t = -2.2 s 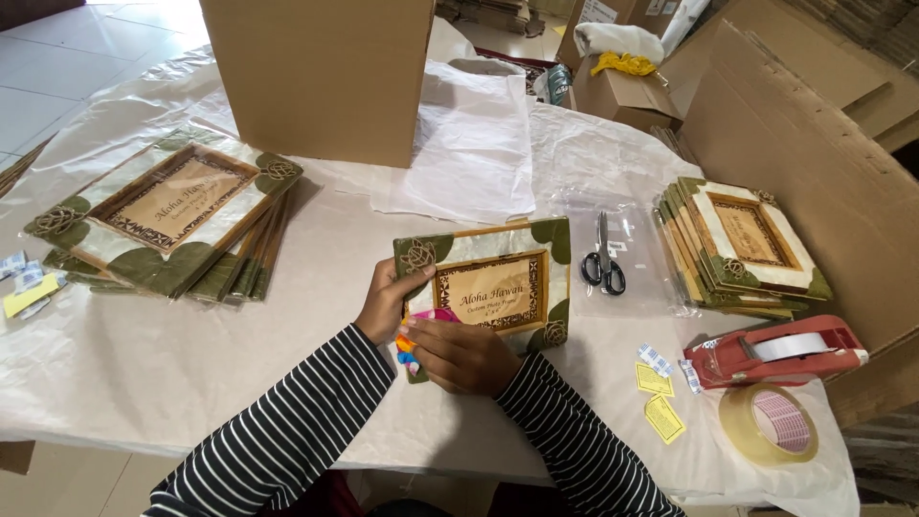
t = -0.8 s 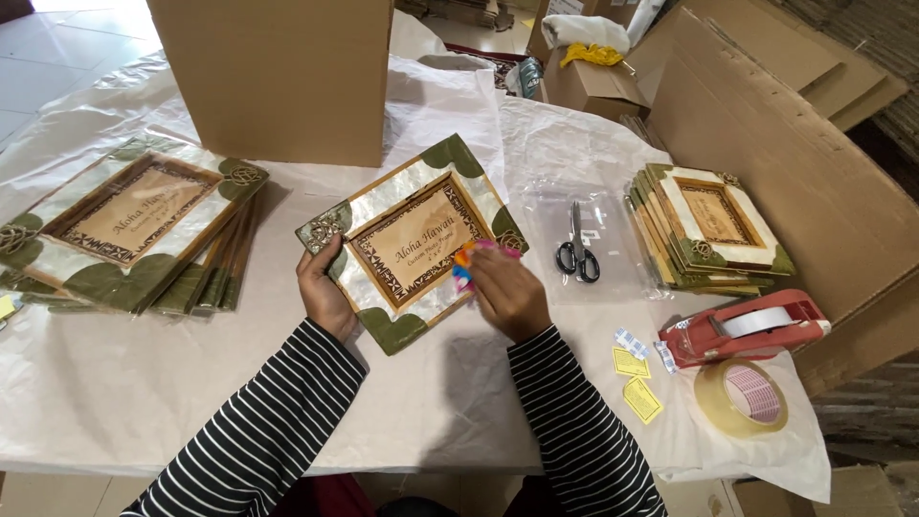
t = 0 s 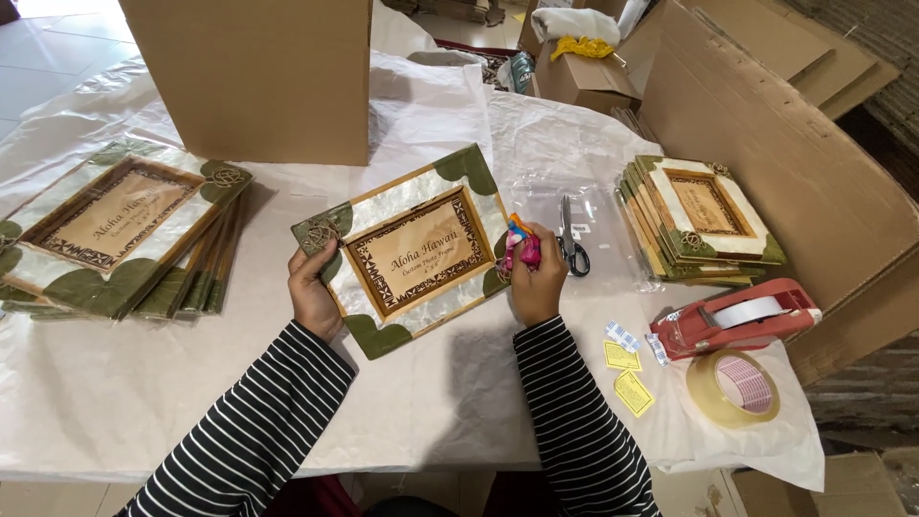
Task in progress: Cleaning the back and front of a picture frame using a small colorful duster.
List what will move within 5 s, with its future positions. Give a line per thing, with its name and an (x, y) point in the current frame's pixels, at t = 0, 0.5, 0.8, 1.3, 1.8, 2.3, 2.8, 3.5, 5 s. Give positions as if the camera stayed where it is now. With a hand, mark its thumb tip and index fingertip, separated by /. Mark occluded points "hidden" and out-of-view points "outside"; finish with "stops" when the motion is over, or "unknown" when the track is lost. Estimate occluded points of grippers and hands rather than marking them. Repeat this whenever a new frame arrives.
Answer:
green and white picture frame: (412, 251) (428, 273) (436, 286) (441, 291) (445, 292) (452, 302) (457, 309) stops
small colorful duster cloth: (518, 246) (521, 244) (527, 248) (531, 250) (543, 246) (564, 251) (577, 264) (579, 280) (503, 288)
left hand: (333, 242)/(332, 235) (357, 252)/(358, 243) (373, 257)/(374, 249) (381, 261)/(387, 260) (385, 265)/(383, 268) (387, 296)/(383, 269) (401, 329)/(390, 281) (389, 336)/(410, 290) (394, 329)/(412, 285)
right hand: (519, 240)/(523, 227) (516, 242)/(530, 224) (514, 244)/(540, 222) (517, 240)/(540, 225) (540, 234)/(543, 221) (563, 235)/(553, 231) (582, 247)/(566, 247) (584, 267)/(584, 253) (502, 295)/(502, 270)

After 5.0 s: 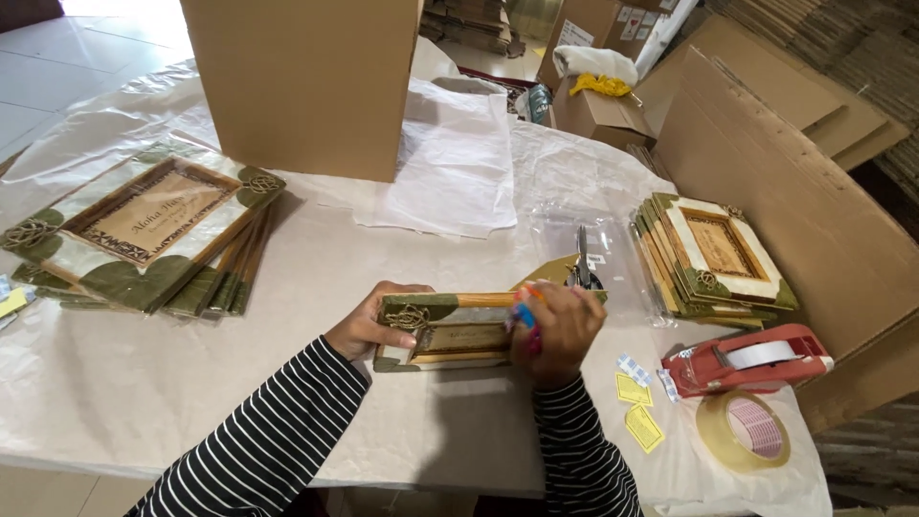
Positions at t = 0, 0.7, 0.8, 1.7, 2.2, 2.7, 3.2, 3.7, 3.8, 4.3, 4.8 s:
small colorful duster cloth: (526, 314) (594, 307) (597, 305) (625, 306) (607, 305) (627, 315) (545, 320) (476, 321) (472, 320) (474, 332) (465, 327)
left hand: (417, 347)/(437, 305) (418, 348)/(436, 299) (420, 346)/(435, 295) (420, 351)/(437, 304) (420, 348)/(432, 299) (418, 351)/(439, 316) (421, 348)/(443, 310) (422, 353)/(444, 313) (423, 351)/(443, 310) (418, 355)/(441, 324) (424, 339)/(437, 300)
right hand: (524, 321)/(526, 297) (597, 301)/(588, 296) (603, 301)/(593, 294) (634, 304)/(626, 299) (619, 294)/(606, 301) (640, 308)/(658, 303) (540, 309)/(540, 287) (467, 339)/(471, 316) (465, 340)/(465, 316) (453, 352)/(441, 337) (450, 355)/(441, 333)

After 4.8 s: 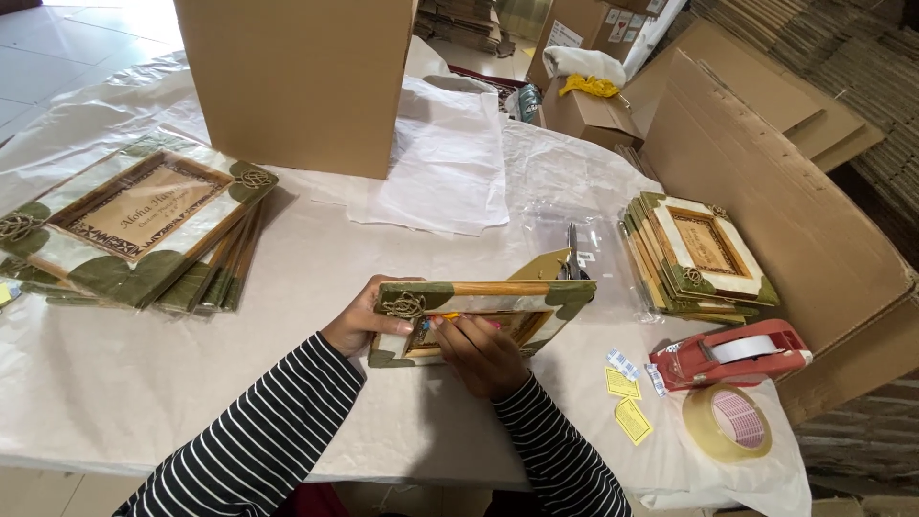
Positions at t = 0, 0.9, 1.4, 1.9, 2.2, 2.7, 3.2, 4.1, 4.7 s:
green and white picture frame: (478, 322) (468, 307) (458, 306) (457, 305) (457, 306) (458, 306) stops
small colorful duster cloth: (459, 323) (440, 315) (447, 302) (419, 300) (416, 316) (419, 338) (413, 348) hidden hidden
left hand: (419, 334)/(432, 296) (417, 271)/(417, 288) (412, 259)/(414, 271) (408, 259)/(410, 269) (409, 260)/(409, 268) (407, 261)/(409, 270) (407, 263)/(411, 266) stops
right hand: (444, 350)/(435, 329) (446, 334)/(449, 321) (449, 327)/(449, 305) (414, 351)/(413, 306) (415, 352)/(410, 324) (428, 350)/(415, 336) (428, 359)/(408, 345) (451, 351)/(433, 341) (460, 350)/(448, 342)

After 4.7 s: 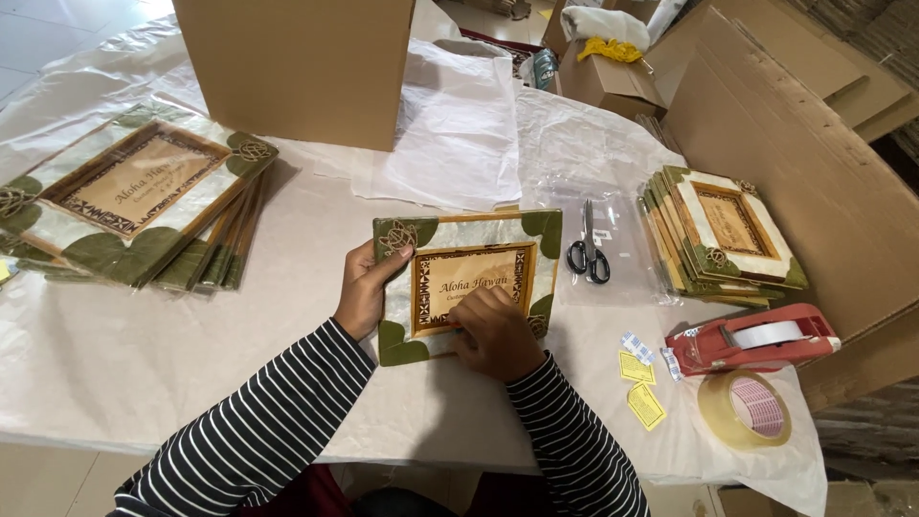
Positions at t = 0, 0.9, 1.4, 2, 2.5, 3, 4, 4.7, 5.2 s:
small colorful duster cloth: hidden (472, 285) (473, 279) (495, 258) (460, 272) (433, 283) (445, 302) (469, 287) (458, 314)
left hand: (415, 242)/(420, 243) (415, 240)/(416, 248) (417, 243)/(416, 251) (417, 244)/(418, 257) (419, 248)/(417, 263) (427, 263)/(418, 257) (430, 271)/(412, 267) stops
right hand: (465, 329)/(453, 321) (469, 286)/(480, 287) (467, 291)/(474, 281) (494, 272)/(500, 254) (472, 286)/(471, 279) (425, 322)/(420, 288) (452, 313)/(448, 308) (476, 298)/(472, 294) (467, 321)/(474, 331)

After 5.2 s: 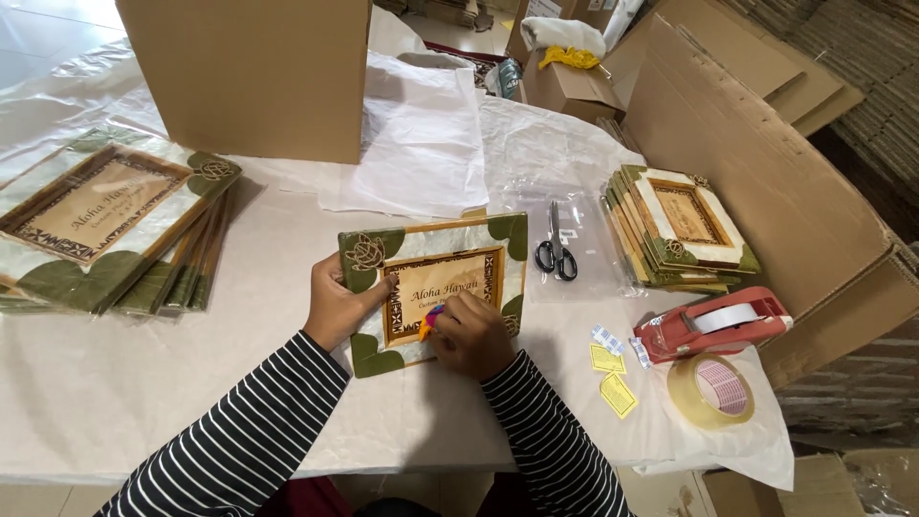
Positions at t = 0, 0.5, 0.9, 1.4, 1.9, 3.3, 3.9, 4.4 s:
small colorful duster cloth: (434, 320) (434, 320) (443, 292) (464, 275) (446, 313) (476, 284) (470, 301) (434, 317)
left hand: (404, 275)/(380, 278) (402, 276)/(384, 277) (402, 277)/(384, 275) (400, 277)/(387, 269) (397, 279)/(386, 271) (401, 275)/(381, 277) (405, 275)/(388, 274) (382, 252)/(371, 275)
right hand: (443, 326)/(450, 336) (445, 329)/(452, 334) (453, 302)/(445, 301) (479, 284)/(467, 283) (461, 315)/(465, 327) (479, 290)/(479, 287) (476, 305)/(479, 306) (438, 326)/(435, 322)

